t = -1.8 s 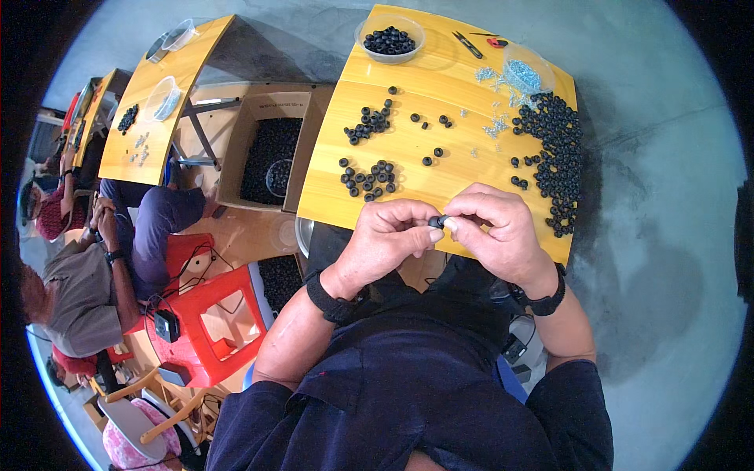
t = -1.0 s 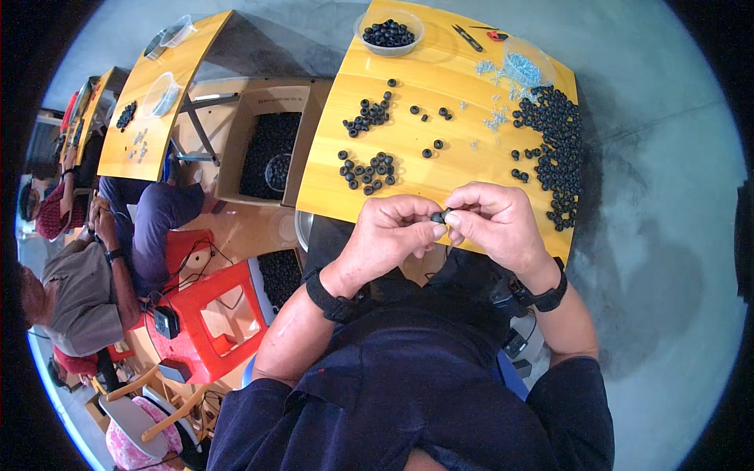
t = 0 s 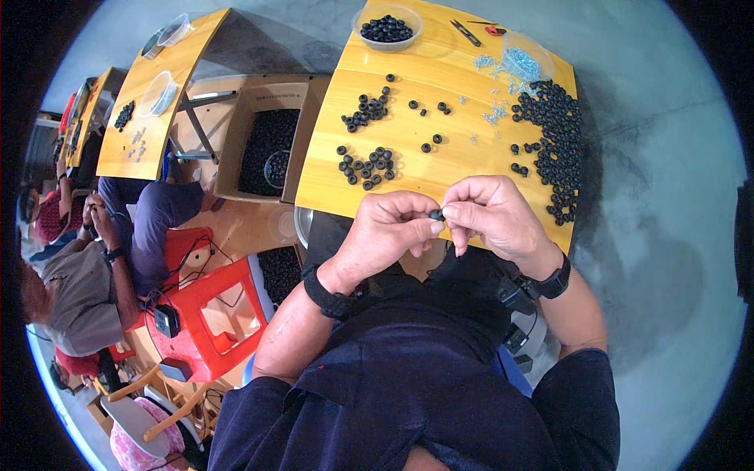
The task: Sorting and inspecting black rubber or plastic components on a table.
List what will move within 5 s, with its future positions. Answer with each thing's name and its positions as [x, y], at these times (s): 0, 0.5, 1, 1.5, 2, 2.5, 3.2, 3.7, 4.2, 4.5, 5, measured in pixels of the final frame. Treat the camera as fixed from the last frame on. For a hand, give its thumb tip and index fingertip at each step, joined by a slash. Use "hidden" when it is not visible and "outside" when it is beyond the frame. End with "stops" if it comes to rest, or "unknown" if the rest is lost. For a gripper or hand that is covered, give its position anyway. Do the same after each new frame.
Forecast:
black round plastic component: [436, 214] [437, 222] [432, 230] [438, 225] [445, 238] [457, 201] hidden hidden hidden hidden [514, 170]
black round plastic housing: [425, 147] [425, 147] [425, 147] [425, 147] [425, 147] [425, 147] [423, 148] [430, 147] [429, 177] [434, 178] [439, 187]
tiny metal spring: hidden hidden hidden hidden hidden hidden hidden hidden [485, 148] [477, 155] [457, 186]
left hand: [438, 225]/[440, 218] [440, 231]/[442, 228] [435, 244]/[435, 235] [449, 239]/[449, 230] [450, 249]/[454, 242] [426, 228]/[425, 198] [423, 152]/[414, 143] [430, 153]/[423, 148] [431, 185]/[430, 178] [435, 185]/[436, 175] [439, 195]/[442, 184]
right hand: [448, 205]/[442, 212] [448, 217]/[440, 220] [445, 224]/[437, 229] [453, 215]/[442, 221] [450, 229]/[448, 261] [455, 203]/[458, 213] [507, 148]/[509, 150] [496, 134]/[502, 138] [486, 149]/[483, 150] [481, 152]/[476, 152] [464, 185]/[460, 179]

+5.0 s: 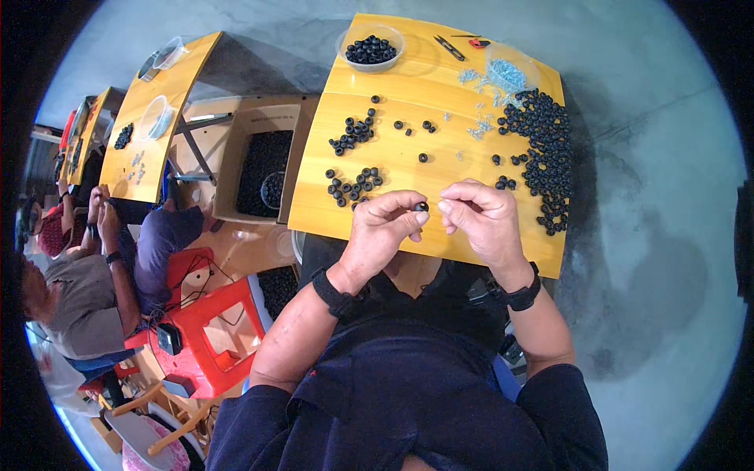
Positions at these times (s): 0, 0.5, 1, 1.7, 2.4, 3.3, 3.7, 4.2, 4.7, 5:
black round plastic housing: [422, 207] [418, 222] [419, 229] [412, 226] [397, 212] [407, 215] [413, 216] stops
small black plastic insert: [432, 130] [432, 130] [432, 130] [432, 130] [434, 129] [438, 201] [438, 204] [430, 212] [422, 215] [422, 216]
tiny metal spring: [438, 206] [422, 222] [421, 230] [418, 228] [403, 213] [410, 214] [416, 214] [423, 217] hidden hidden
left hand: [423, 215]/[426, 203] [426, 229]/[429, 220] [424, 235]/[425, 230] [420, 237]/[422, 230] [400, 222]/[404, 211] [408, 225]/[412, 210] [412, 225]/[417, 210] [416, 229]/[421, 214] stops
right hand: [445, 205]/[442, 198] [430, 221]/[429, 216] [430, 232]/[430, 227] [428, 221]/[426, 226] [435, 131]/[439, 134] [451, 196]/[436, 188] [449, 205]/[438, 194] [436, 216]/[430, 208] [428, 220]/[423, 214] [431, 216]/[424, 212]

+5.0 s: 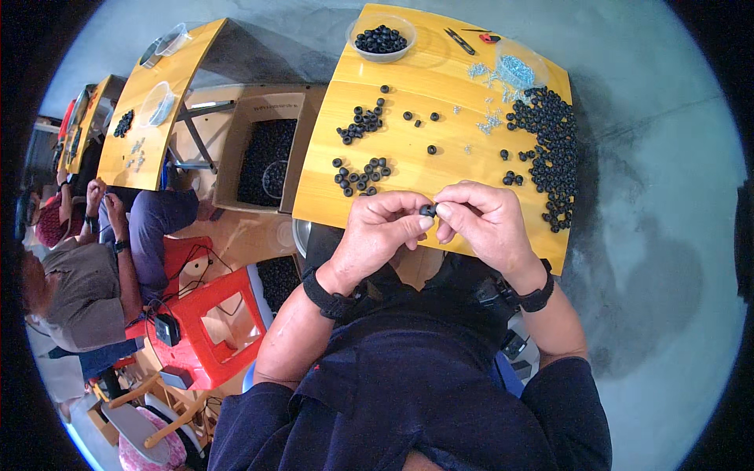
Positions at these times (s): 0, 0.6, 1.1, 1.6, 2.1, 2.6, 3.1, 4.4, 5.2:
black round plastic housing: [426, 211] [425, 210] [425, 215] [426, 215] [428, 228] [435, 224] [435, 223] [446, 199] hidden
left hand: [427, 221]/[431, 209] [426, 222]/[430, 209] [428, 221]/[431, 217] [432, 226]/[435, 221] [438, 238]/[438, 233] [444, 235]/[444, 230] [442, 234]/[440, 231] [421, 233]/[425, 197] [426, 162]/[429, 145]
right hand: [444, 208]/[435, 204] [439, 203]/[430, 205] [440, 205]/[427, 211] [441, 210]/[427, 211] [443, 223]/[431, 221] [447, 213]/[435, 223] [446, 214]/[445, 247] [444, 202]/[440, 202] [480, 165]/[484, 168]

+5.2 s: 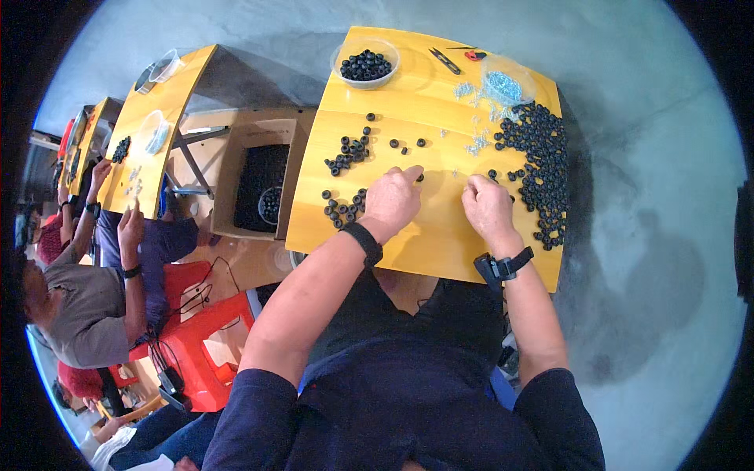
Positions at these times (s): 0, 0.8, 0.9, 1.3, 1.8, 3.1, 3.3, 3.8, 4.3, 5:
black round plastic housing: [419, 177] [429, 174] [429, 177] [429, 187] [429, 222] [408, 228] [404, 225] [401, 231] [405, 243] [399, 251]
tiny metal spring: [455, 173] [455, 173] hidden hidden hidden hidden hidden [437, 195] [424, 239] [403, 251]
left hand: [414, 188]/[417, 171] [428, 189]/[425, 170] [430, 188]/[427, 173] [435, 192]/[429, 183] [435, 228]/[428, 216] [412, 232]/[410, 222] [409, 232]/[408, 222] [402, 237]/[402, 222] [408, 249]/[411, 236] [410, 257]/[412, 247]
right hand: [470, 188]/[473, 191] [471, 176]/[472, 175] [464, 177]/[466, 177] [465, 171]/[466, 170] [465, 189]/[468, 189] [456, 177]/[460, 176] [446, 165]/[450, 164] [442, 193]/[439, 193] [432, 239]/[429, 236] [412, 266]/[409, 258]

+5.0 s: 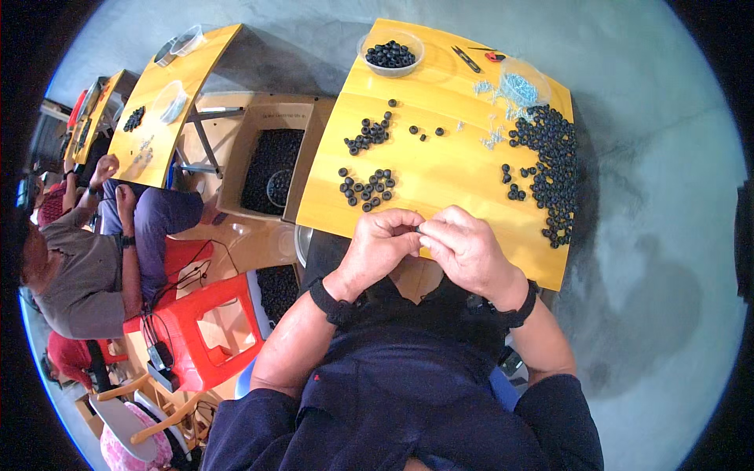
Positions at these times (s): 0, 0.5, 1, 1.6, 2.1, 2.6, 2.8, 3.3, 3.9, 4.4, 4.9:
black round plastic housing: [415, 228] [404, 210] [400, 208] [405, 213] [413, 218] [414, 218] [414, 218] [415, 216] [414, 214] [418, 224] [420, 237]
small black plastic insert: [423, 138] [423, 138] [424, 137] [445, 191] [419, 213] [419, 212] [418, 213] [419, 214] hidden hidden hidden
tiny metal spring: [418, 230] [405, 210] [401, 207] [406, 212] [416, 217] [417, 217] [417, 216] hidden hidden hidden hidden
left hand: [424, 237]/[426, 228] [407, 219]/[409, 207] [403, 219]/[404, 202] [403, 224]/[408, 204] [414, 230]/[417, 210] [416, 230]/[419, 212] [417, 228]/[421, 215] [417, 227]/[421, 211] [416, 224]/[419, 214] [423, 236]/[424, 230] [428, 248]/[426, 240]
right hand: [428, 242]/[425, 234] [433, 188]/[431, 179] [424, 140]/[429, 137] [454, 192]/[448, 189] [432, 213]/[425, 212] [429, 212]/[422, 212] [429, 212]/[422, 211] [429, 211]/[419, 213] [425, 204]/[419, 211] [429, 216]/[422, 218] [433, 233]/[427, 232]

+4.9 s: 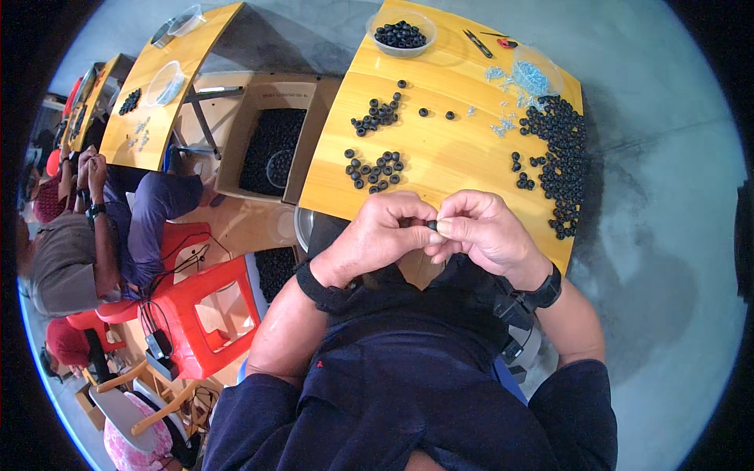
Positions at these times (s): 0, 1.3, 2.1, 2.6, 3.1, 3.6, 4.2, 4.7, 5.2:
black round plastic housing: [432, 225] [442, 236] [502, 181] hidden hidden hidden hidden hidden hidden
black round plastic bead: [423, 112] [423, 112] [423, 112] [423, 112] [408, 127] [394, 151] stops
bunch of black plastic beads: [378, 114] [378, 114] [378, 114] [378, 114] [378, 114] [378, 114] [371, 120] [392, 105] [420, 124]
left hand: [439, 236]/[437, 228] [449, 254]/[447, 246] [398, 202]/[396, 188] [343, 156]/[323, 147] [359, 157]/[338, 145] [373, 161]/[341, 144] [375, 166]/[344, 146] stops
right hand: [446, 222]/[440, 220] [444, 232]/[446, 264] [497, 187]/[508, 182] [456, 137]/[462, 123] [413, 134]/[421, 130] [414, 114]/[417, 103] [361, 140]/[358, 122] [379, 114]/[380, 107] [407, 130]/[407, 124]

